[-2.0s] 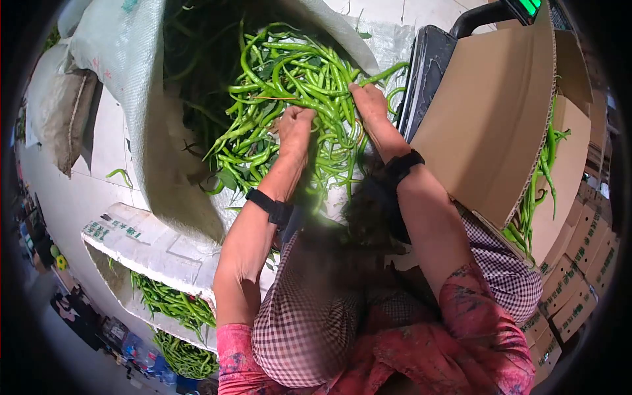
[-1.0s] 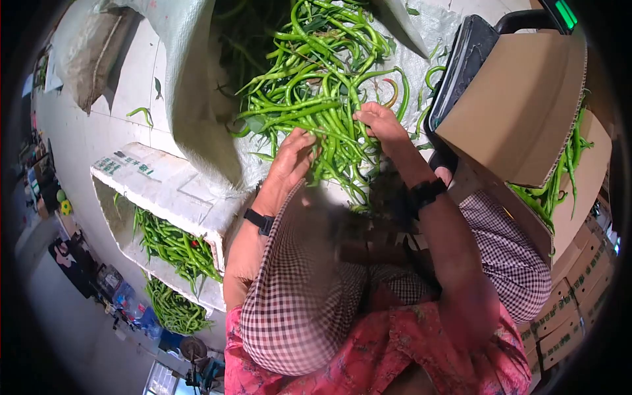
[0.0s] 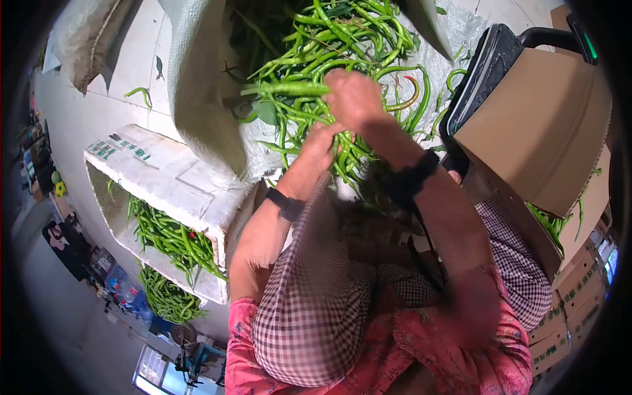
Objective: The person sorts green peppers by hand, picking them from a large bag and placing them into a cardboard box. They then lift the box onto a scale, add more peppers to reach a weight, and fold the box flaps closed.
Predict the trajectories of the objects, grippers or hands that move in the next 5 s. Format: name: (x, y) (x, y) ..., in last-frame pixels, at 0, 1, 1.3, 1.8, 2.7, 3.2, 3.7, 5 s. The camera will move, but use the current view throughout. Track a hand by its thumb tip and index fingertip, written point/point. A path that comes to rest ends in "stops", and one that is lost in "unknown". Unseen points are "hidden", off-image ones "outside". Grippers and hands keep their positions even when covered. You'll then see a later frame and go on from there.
large bunch of green peppers: (341, 133) (363, 118) (367, 114) (373, 116) (138, 350) outside outside (392, 331)
small handful of green peppers: hidden hidden hidden hidden (577, 199) hidden (441, 385) (493, 282)
left hand: (345, 121)/(348, 119) (355, 114)/(356, 114) (371, 108)/(368, 103) (385, 125)/(383, 102) outside/(166, 351) outside outside (417, 335)/(424, 298)
right hand: (332, 94)/(335, 84) (387, 111)/(379, 106) (375, 121)/(373, 115) (390, 117)/(387, 110) (569, 237)/(563, 177) unknown

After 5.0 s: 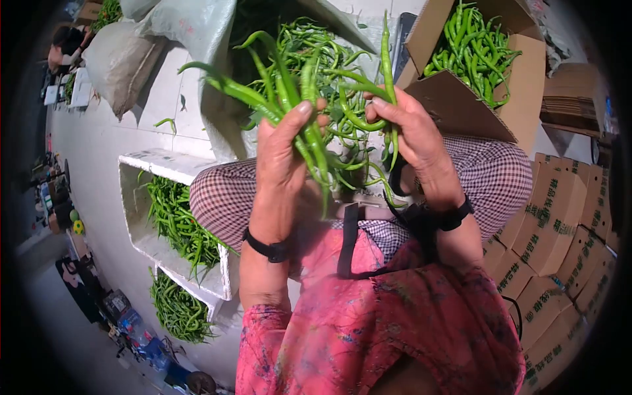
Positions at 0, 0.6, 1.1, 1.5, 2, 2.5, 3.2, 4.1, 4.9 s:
large bunch of green peppers: (291, 111) (305, 102) (294, 109) (310, 104) (324, 101) (335, 101) (337, 107) (331, 113) (322, 116)
small handful of green peppers: (377, 97) (399, 93) (477, 83) (551, 59) (499, 32) (489, 27) (487, 28) hidden hidden
left hand: (304, 104)/(308, 96) (327, 113)/(319, 104) (310, 104)/(307, 102) (322, 106)/(316, 103) (338, 104)/(328, 100) (351, 106)/(340, 101) (354, 113)/(343, 105) (347, 119)/(344, 106) (339, 123)/(339, 107)
right hand: (374, 105)/(361, 95) (411, 100)/(386, 88) (502, 85)/(465, 58) (565, 56)/(549, 41) (502, 38)/(496, 31) (494, 32)/(498, 24) (502, 44)/(507, 42) (467, 57)/(460, 47) (344, 147)/(346, 122)

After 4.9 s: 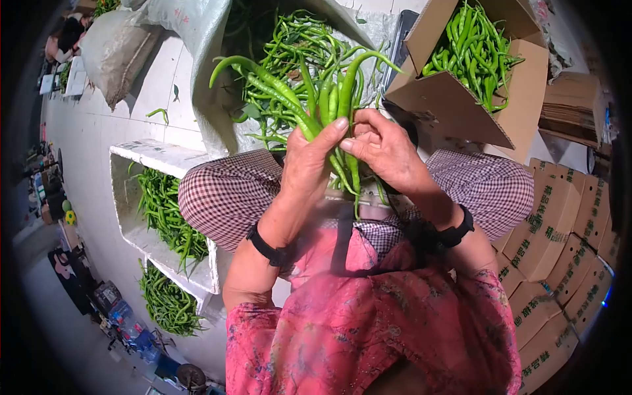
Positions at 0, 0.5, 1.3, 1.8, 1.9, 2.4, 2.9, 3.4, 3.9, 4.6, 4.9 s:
large bunch of green peppers: (324, 114) (323, 115) (346, 114) (317, 112) (317, 112) (317, 109) (313, 107) (329, 105) (323, 105) (295, 102) (288, 99)
handful of green peppers: hidden (386, 104) (395, 116) (399, 116) (414, 116) (364, 138) (380, 137) (378, 137) (385, 118) (370, 113) (374, 118)
left hand: (342, 121)/(341, 104) (336, 114)/(342, 104) (370, 127)/(374, 122) (319, 100)/(341, 98) (315, 99)/(338, 96) (327, 102)/(337, 91) (343, 111)/(341, 103) (366, 119)/(364, 106) (359, 119)/(349, 101) (334, 107)/(334, 93) (327, 102)/(330, 98)
right hand: (345, 147)/(348, 120) (383, 116)/(370, 106) (383, 104)/(374, 107) (398, 119)/(389, 119) (412, 117)/(401, 114) (355, 163)/(341, 136) (374, 139)/(356, 123) (381, 149)/(360, 131) (367, 146)/(362, 113) (359, 144)/(350, 120) (370, 142)/(359, 116)

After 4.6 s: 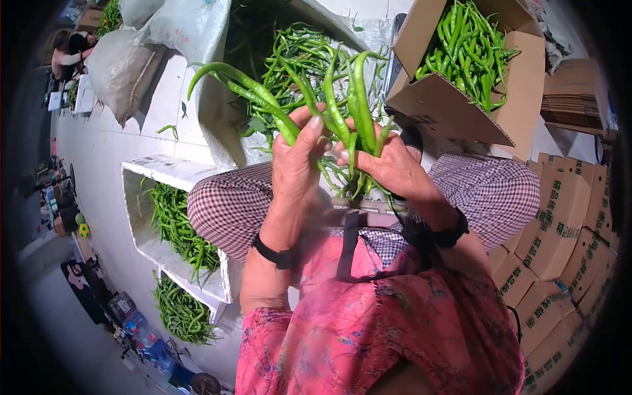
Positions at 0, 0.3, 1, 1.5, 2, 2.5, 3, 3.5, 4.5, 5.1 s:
large bunch of green peppers: (281, 118) (274, 117) (98, 201) (110, 248) (289, 133) (287, 113) (331, 98) (368, 126) (345, 104) (316, 123)
handful of green peppers: (357, 123) (361, 128) (380, 124) (365, 127) (365, 136) (554, 74) (493, 63) hidden hidden hidden
hooked green pepper: hidden hidden hidden hidden hidden hidden hidden (369, 81) (419, 80) (409, 98)
left hand: (317, 121)/(320, 107) (309, 117)/(314, 113) (98, 187)/(100, 168) (135, 241)/(136, 219) (335, 156)/(338, 140) (332, 134)/(335, 120) (359, 134)/(374, 123) (382, 191)/(399, 177) (345, 140)/(360, 132) (324, 136)/(334, 122)
right hand: (345, 155)/(337, 132) (355, 152)/(344, 127) (384, 111)/(354, 108) (353, 153)/(341, 116) (363, 175)/(360, 137) (554, 58)/(540, 36) (520, 66)/(513, 56) (393, 131)/(367, 121) (418, 112)/(399, 105) (399, 125)/(392, 116)

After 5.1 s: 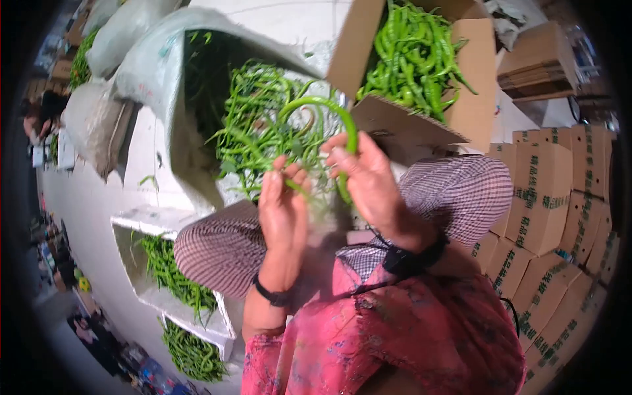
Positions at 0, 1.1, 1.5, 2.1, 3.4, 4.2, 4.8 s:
hooked green pepper: (348, 120) (421, 27) (409, 20) stops
long green pepper: hidden hidden hidden hidden (311, 115) (272, 119) (276, 118)
left hand: (275, 174)/(284, 158) (356, 165)/(357, 149) (357, 161)/(359, 148) (292, 171)/(302, 152) (279, 156)/(271, 150) (236, 133)/(242, 133) (230, 164)/(236, 157)
right hand: (337, 151)/(331, 144) (436, 33)/(430, 38) (468, 67)/(453, 62) (367, 153)/(361, 162) (328, 152)/(327, 153) (294, 100)/(286, 101) (291, 131)/(268, 133)

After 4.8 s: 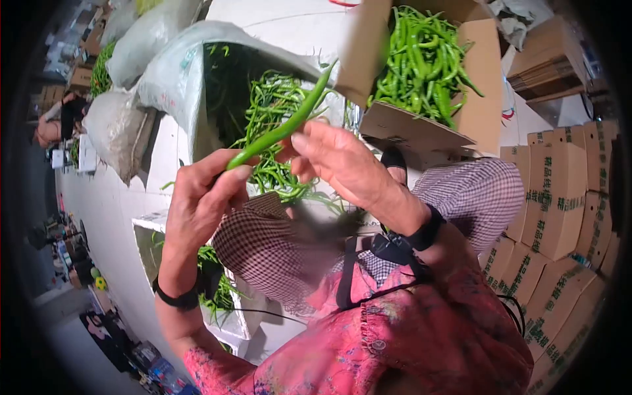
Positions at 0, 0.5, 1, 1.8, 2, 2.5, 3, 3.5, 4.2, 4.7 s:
open cardboard box of green peppers: (423, 74) (423, 74) (423, 74) (413, 58) (420, 60) (424, 75) (426, 82) (420, 89) (447, 69) (447, 69)
long green pepper: (286, 126) (445, 25) hidden hidden hidden hidden hidden hidden hidden hidden
slender green pepper: hidden hidden hidden (376, 98) (376, 98) (376, 98) (376, 98) (376, 98) (378, 88) (403, 52)
left hand: (247, 167)/(254, 161) (474, 71)/(444, 53) (410, 50)/(394, 41) (360, 40)/(345, 46) (366, 42)/(357, 49) (370, 61)/(362, 64) (370, 56)/(364, 61) (348, 135)/(366, 112) (388, 62)/(395, 49) (425, 68)/(417, 67)
right hand: (301, 138)/(282, 140) (543, 169)/(534, 157) (544, 139)/(536, 128) (481, 71)/(471, 71) (484, 78)/(480, 84) (484, 87)/(481, 94) (487, 84)/(482, 91) (493, 87)/(503, 95) (403, 99)/(395, 90) (437, 54)/(432, 63)

